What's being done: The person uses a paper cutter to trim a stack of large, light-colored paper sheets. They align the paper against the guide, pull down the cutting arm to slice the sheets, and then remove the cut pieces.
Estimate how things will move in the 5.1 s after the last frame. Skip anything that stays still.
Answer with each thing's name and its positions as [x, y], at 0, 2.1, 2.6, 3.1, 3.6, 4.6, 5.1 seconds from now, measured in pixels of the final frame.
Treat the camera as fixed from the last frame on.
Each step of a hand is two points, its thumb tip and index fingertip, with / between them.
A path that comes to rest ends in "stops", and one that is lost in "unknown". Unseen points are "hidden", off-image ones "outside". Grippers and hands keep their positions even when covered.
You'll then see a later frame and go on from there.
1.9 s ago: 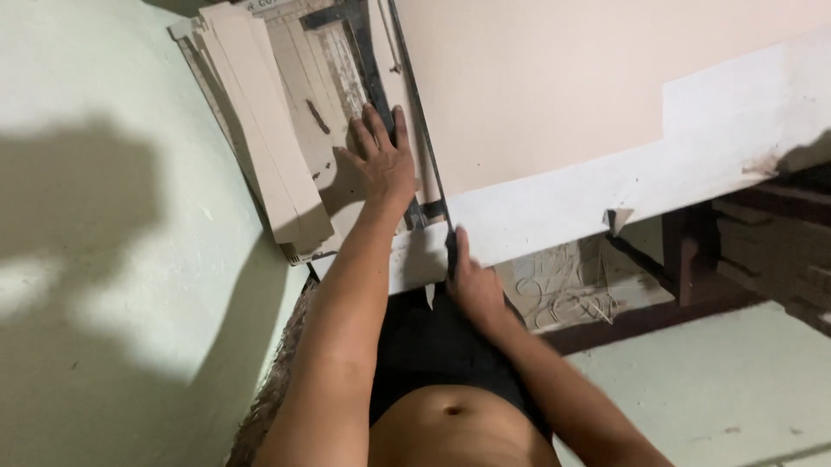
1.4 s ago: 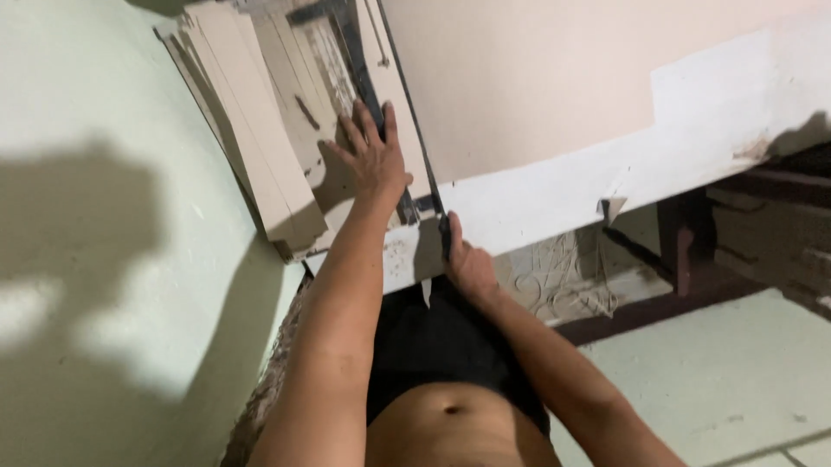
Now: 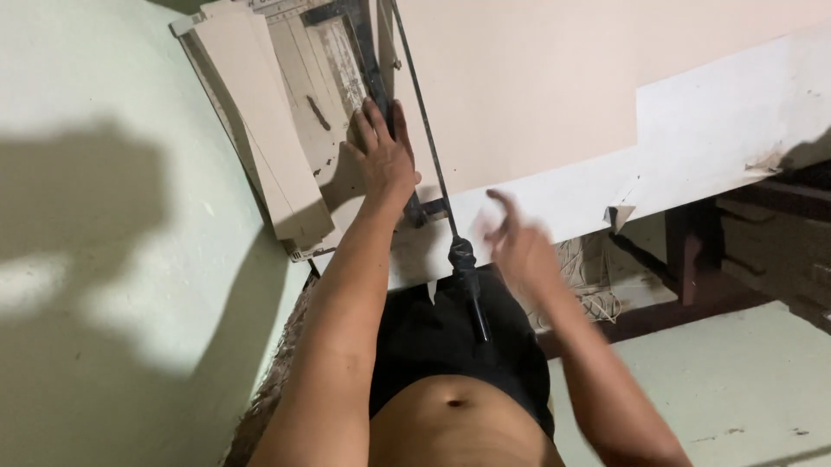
black-handled cutter arm: [444, 195] [441, 189] [445, 184] [445, 184] [444, 194] [443, 177] [443, 177]
beige paper sheet: [519, 84] [519, 84] [519, 84] [498, 75] [494, 78] [499, 74] [483, 85]
beige paper strip: hidden [409, 109] [358, 121] [260, 118] [260, 118] [260, 118] hidden
beige paper strip: hidden hidden hidden hidden hidden [386, 124] [261, 119]
left hand: [414, 174]/[395, 104] [412, 170]/[395, 101] [396, 217]/[396, 222] [416, 176]/[401, 116] [415, 176]/[399, 107] [403, 216]/[398, 223] [387, 183]/[398, 136]
right hand: [471, 223]/[489, 203] [450, 259]/[460, 217] [513, 177]/[516, 180] [498, 175]/[489, 188] [435, 284]/[468, 225] [522, 180]/[526, 183] [508, 174]/[501, 186]

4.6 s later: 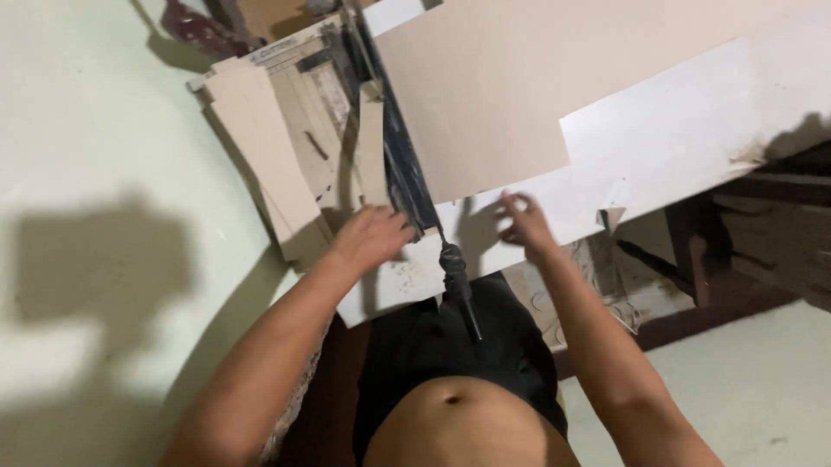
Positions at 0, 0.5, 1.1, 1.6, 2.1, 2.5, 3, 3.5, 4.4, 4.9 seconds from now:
beige paper sheet: [470, 101] [456, 112] [451, 113] [462, 102] [462, 102] [447, 122] [442, 113] [446, 105] [440, 138] [432, 120]
beige paper strip: [373, 153] [263, 157] [263, 157] [263, 157] [263, 157] hidden hidden hidden hidden hidden
beige paper strip: hidden hidden hidden [392, 126] [321, 151] [273, 153] [273, 153] [273, 153] hidden hidden
beige paper strip: hidden hidden hidden hidden hidden hidden hidden [395, 125] [276, 129] [276, 144]
left hand: [396, 235]/[393, 241] [377, 204]/[383, 162] [408, 194]/[385, 131] [410, 195]/[390, 133] [376, 241]/[378, 242] [399, 198]/[389, 157] [412, 194]/[386, 133] [422, 188]/[421, 162] [311, 191]/[248, 158] [320, 196]/[256, 166]
right hand: [501, 192]/[508, 196] [489, 188]/[485, 200] [435, 291]/[455, 238] [450, 280]/[457, 234] [515, 172]/[524, 183] [497, 190]/[495, 195] [435, 285]/[462, 231] [449, 284]/[470, 243] [497, 195]/[500, 168] [488, 171]/[491, 146]

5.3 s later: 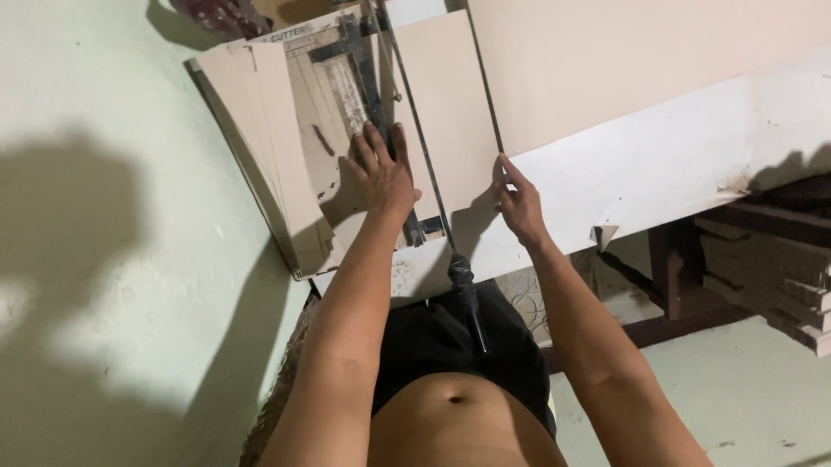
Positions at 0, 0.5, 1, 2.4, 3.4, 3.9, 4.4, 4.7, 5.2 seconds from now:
black-handled cutter arm: [440, 201] [439, 200] [441, 197] [441, 200] [441, 200] [439, 184] [443, 192] stops
beige paper sheet: [448, 119] [451, 111] [451, 111] [430, 124] [435, 114] [444, 108] [444, 108] [441, 102] [429, 148]
beige paper strip: hidden [409, 121] [404, 121] [282, 141] [282, 130] [282, 130] [282, 130] hidden hidden
beige paper strip: hidden hidden hidden hidden hidden [409, 116] [397, 129] [273, 129] [274, 137]
left hand: [422, 192]/[396, 128] [413, 194]/[395, 129] [430, 178]/[426, 163] [304, 177]/[230, 144] [416, 194]/[396, 124] [415, 190]/[396, 123] [423, 211]/[420, 222] [333, 223]/[337, 221] [388, 196]/[385, 171]
right hand: [500, 184]/[504, 155] [448, 291]/[465, 245] [450, 303]/[474, 249] [469, 182]/[477, 158] [475, 178]/[479, 153] [450, 264]/[461, 232] [471, 222]/[481, 205] [451, 170]/[487, 138] [463, 190]/[465, 172]

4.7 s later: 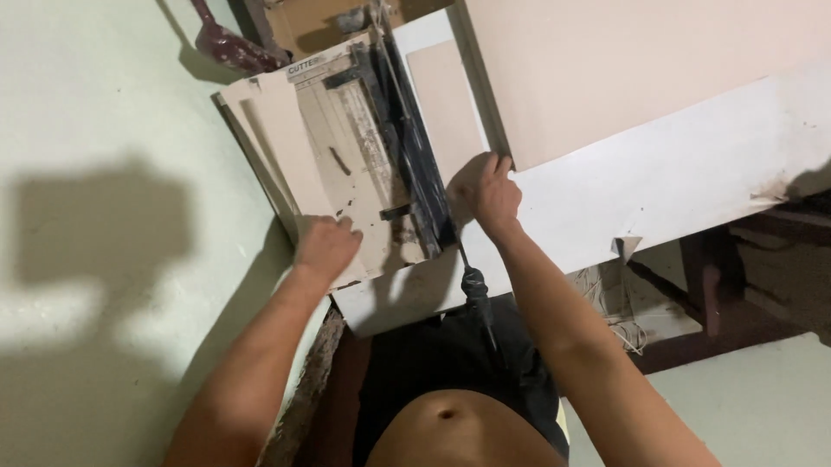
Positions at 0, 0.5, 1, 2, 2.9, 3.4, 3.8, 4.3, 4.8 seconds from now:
beige paper sheet: [448, 123] [437, 168] [428, 136] [444, 134] [433, 157] [418, 146] [414, 138] [412, 140] [409, 146]
beige paper strip: hidden hidden hidden [414, 145] [290, 160] stops
left hand: [345, 243]/[349, 241] [396, 216]/[394, 192] [431, 208]/[408, 148] [425, 190]/[431, 182] [366, 238]/[377, 227] [407, 205]/[404, 180] [423, 199]/[403, 144] [423, 200]/[404, 137] [414, 181]/[419, 176]
right hand: [460, 188]/[496, 156] [473, 208]/[474, 190] [465, 181]/[459, 156] [463, 288]/[477, 257] [454, 178]/[466, 163] [447, 180]/[440, 175] [450, 182]/[437, 170] [462, 285]/[472, 253] [459, 282]/[474, 261]

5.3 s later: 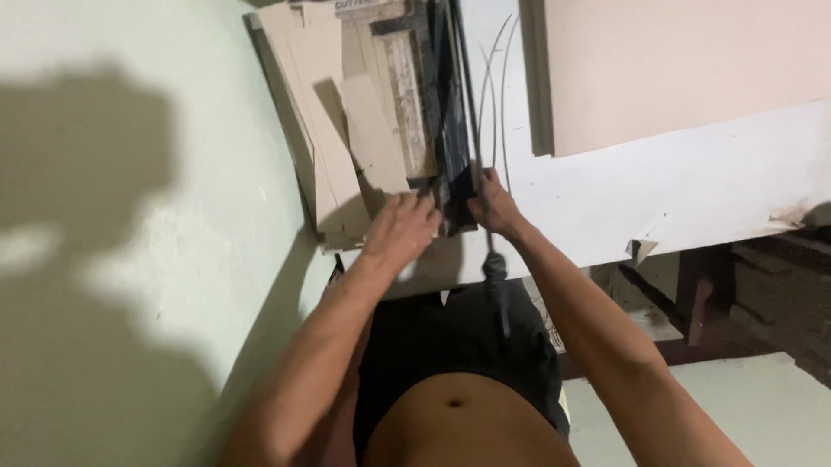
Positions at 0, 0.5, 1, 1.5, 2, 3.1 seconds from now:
beige paper sheet: [374, 140] [341, 109] [347, 106] [353, 118] stops
large beige paper sheet: [682, 65] [682, 65] [682, 65] [682, 65] [682, 65] outside
left hand: [418, 227]/[426, 221] [357, 186]/[358, 182] [371, 110]/[278, 81] [379, 180]/[304, 138] [431, 143]/[386, 97] [612, 107]/[580, 98]
right hand: [467, 203]/[465, 172] [488, 218]/[487, 178] [576, 377]/[580, 363] [599, 251]/[612, 231] [628, 125]/[631, 140] [638, 117]/[631, 134]

